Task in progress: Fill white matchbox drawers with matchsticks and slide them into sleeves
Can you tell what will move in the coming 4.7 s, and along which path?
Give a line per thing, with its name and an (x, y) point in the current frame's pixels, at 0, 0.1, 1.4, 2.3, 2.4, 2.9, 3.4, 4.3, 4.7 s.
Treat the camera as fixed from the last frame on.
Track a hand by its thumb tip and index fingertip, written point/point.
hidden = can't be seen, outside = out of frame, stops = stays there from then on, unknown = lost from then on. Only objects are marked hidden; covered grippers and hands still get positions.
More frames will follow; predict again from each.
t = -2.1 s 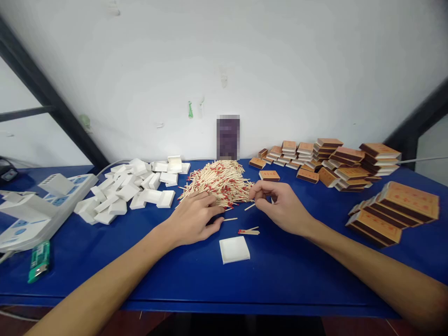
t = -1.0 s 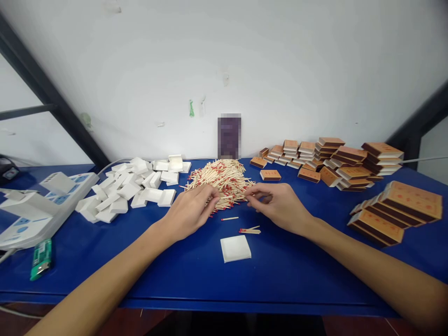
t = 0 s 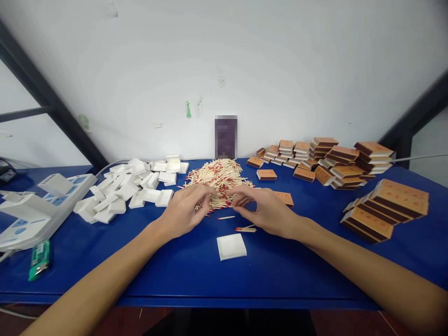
left hand: (206, 199)/(216, 197) (208, 199)/(217, 198) (210, 211)/(217, 205) (201, 214)/(203, 215) (201, 212)/(202, 215) (200, 215)/(200, 220) (220, 208)/(221, 207) (222, 221)/(219, 218) (228, 244)/(226, 233)
right hand: (236, 208)/(225, 198) (233, 210)/(223, 203) (235, 206)/(233, 209) (238, 215)/(240, 218) (239, 216)/(241, 219) (239, 207)/(239, 211) (229, 208)/(224, 207) (233, 212)/(226, 212) (234, 216)/(231, 217)

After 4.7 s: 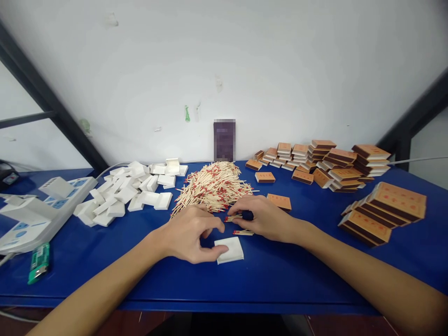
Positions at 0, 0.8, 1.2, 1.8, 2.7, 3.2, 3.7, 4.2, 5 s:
left hand: (225, 248)/(223, 237) (227, 272)/(230, 248) (229, 263)/(232, 240) (232, 264)/(240, 236) (229, 255)/(237, 235) (228, 243)/(236, 231) (226, 235)/(227, 229) stops
right hand: (232, 219)/(229, 221) (239, 231)/(240, 228) (241, 232)/(240, 227) (242, 223)/(245, 224) (240, 219)/(243, 222) (239, 218)/(246, 222) (239, 222)/(244, 222) (239, 218)/(240, 219) (237, 226)/(240, 220)

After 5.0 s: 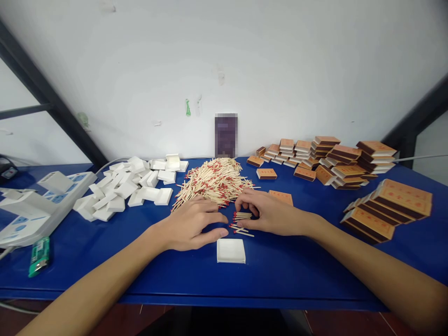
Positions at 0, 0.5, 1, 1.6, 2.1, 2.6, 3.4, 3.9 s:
white matchbox drawer: (231, 251) (231, 251) (229, 250) (234, 239) (235, 238) (234, 239) (233, 239) (236, 230)
small bunch of red-tipped matchsticks: (242, 223) (241, 222) (238, 219) (241, 218) (241, 215) (240, 212) (234, 237) (236, 230)
left hand: (227, 233)/(228, 226) (225, 252)/(217, 229) (229, 274)/(216, 235) (227, 244)/(228, 228) (229, 251)/(229, 225) (229, 258)/(222, 226) (231, 261)/(225, 234) (231, 246)/(227, 227)
right hand: (238, 222)/(241, 216) (244, 242)/(236, 216) (237, 223)/(235, 220) (237, 219)/(234, 222) (239, 217)/(235, 219) (239, 213)/(237, 217) (231, 243)/(229, 247) (240, 209)/(240, 211)

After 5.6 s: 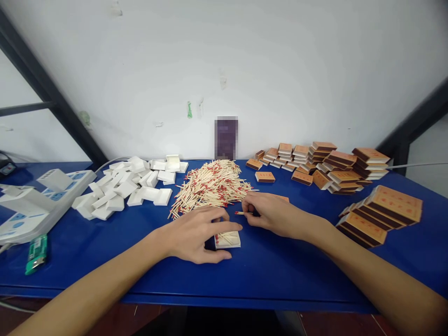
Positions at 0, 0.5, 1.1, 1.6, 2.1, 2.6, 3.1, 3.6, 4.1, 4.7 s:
white matchbox drawer: (227, 239) (227, 237) (227, 227) (228, 227) (228, 228) (228, 228) (230, 242) stops
small bunch of red-tipped matchsticks: (227, 239) (227, 237) (227, 228) (227, 231) (228, 232) (228, 233) (229, 246) stops
left hand: (229, 256)/(241, 230) (227, 250)/(227, 230) (224, 233)/(225, 222) (223, 234)/(227, 223) (226, 238)/(220, 227) (231, 247)/(226, 221) (201, 199)/(204, 199) (214, 212)/(213, 206) (216, 213)/(218, 213) (218, 213)/(220, 214)
right hand: (246, 214)/(250, 216) (245, 235)/(245, 234) (232, 233)/(228, 228) (228, 234)/(228, 235) (226, 230)/(227, 233) (230, 232)/(235, 235) (237, 209)/(240, 214) (227, 211)/(222, 206) (234, 215)/(226, 218) (229, 217)/(224, 223)

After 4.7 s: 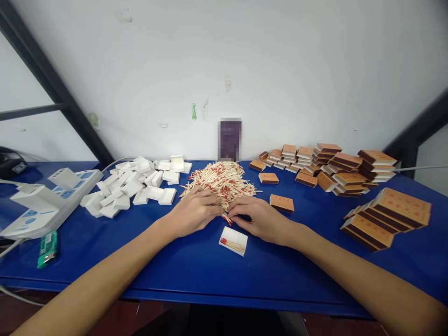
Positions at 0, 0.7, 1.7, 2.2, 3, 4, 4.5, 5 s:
few red-tipped matchsticks: (227, 218) (225, 218) (227, 213) (229, 215) (229, 224) (233, 220) stops
left hand: (222, 213)/(224, 214) (221, 211)/(220, 211) (223, 225)/(228, 222) (222, 233)/(226, 230) (211, 214)/(220, 217) (223, 214)/(223, 216) (227, 215)/(231, 215) (228, 229)/(226, 227)
right hand: (232, 217)/(228, 223) (228, 217)/(223, 220) (238, 216)/(231, 218) (240, 208)/(237, 212) (236, 226)/(231, 224) (240, 219)/(239, 222) (241, 221)/(237, 218) (244, 220)/(239, 220)

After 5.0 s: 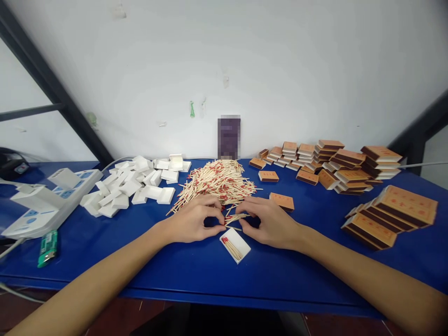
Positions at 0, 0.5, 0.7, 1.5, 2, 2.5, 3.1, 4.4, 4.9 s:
left hand: (226, 228)/(224, 227) (221, 250)/(236, 232) (229, 260)/(229, 240) (219, 222)/(223, 222) (219, 225)/(224, 224) (219, 225)/(227, 224) (219, 224)/(225, 227) (216, 227)/(229, 230) (215, 223)/(231, 224)
right hand: (242, 219)/(237, 219) (239, 227)/(232, 227) (239, 227)/(237, 231) (238, 227)/(231, 225) (237, 228)/(231, 227) (246, 218)/(244, 222) (244, 214)/(243, 220) stops

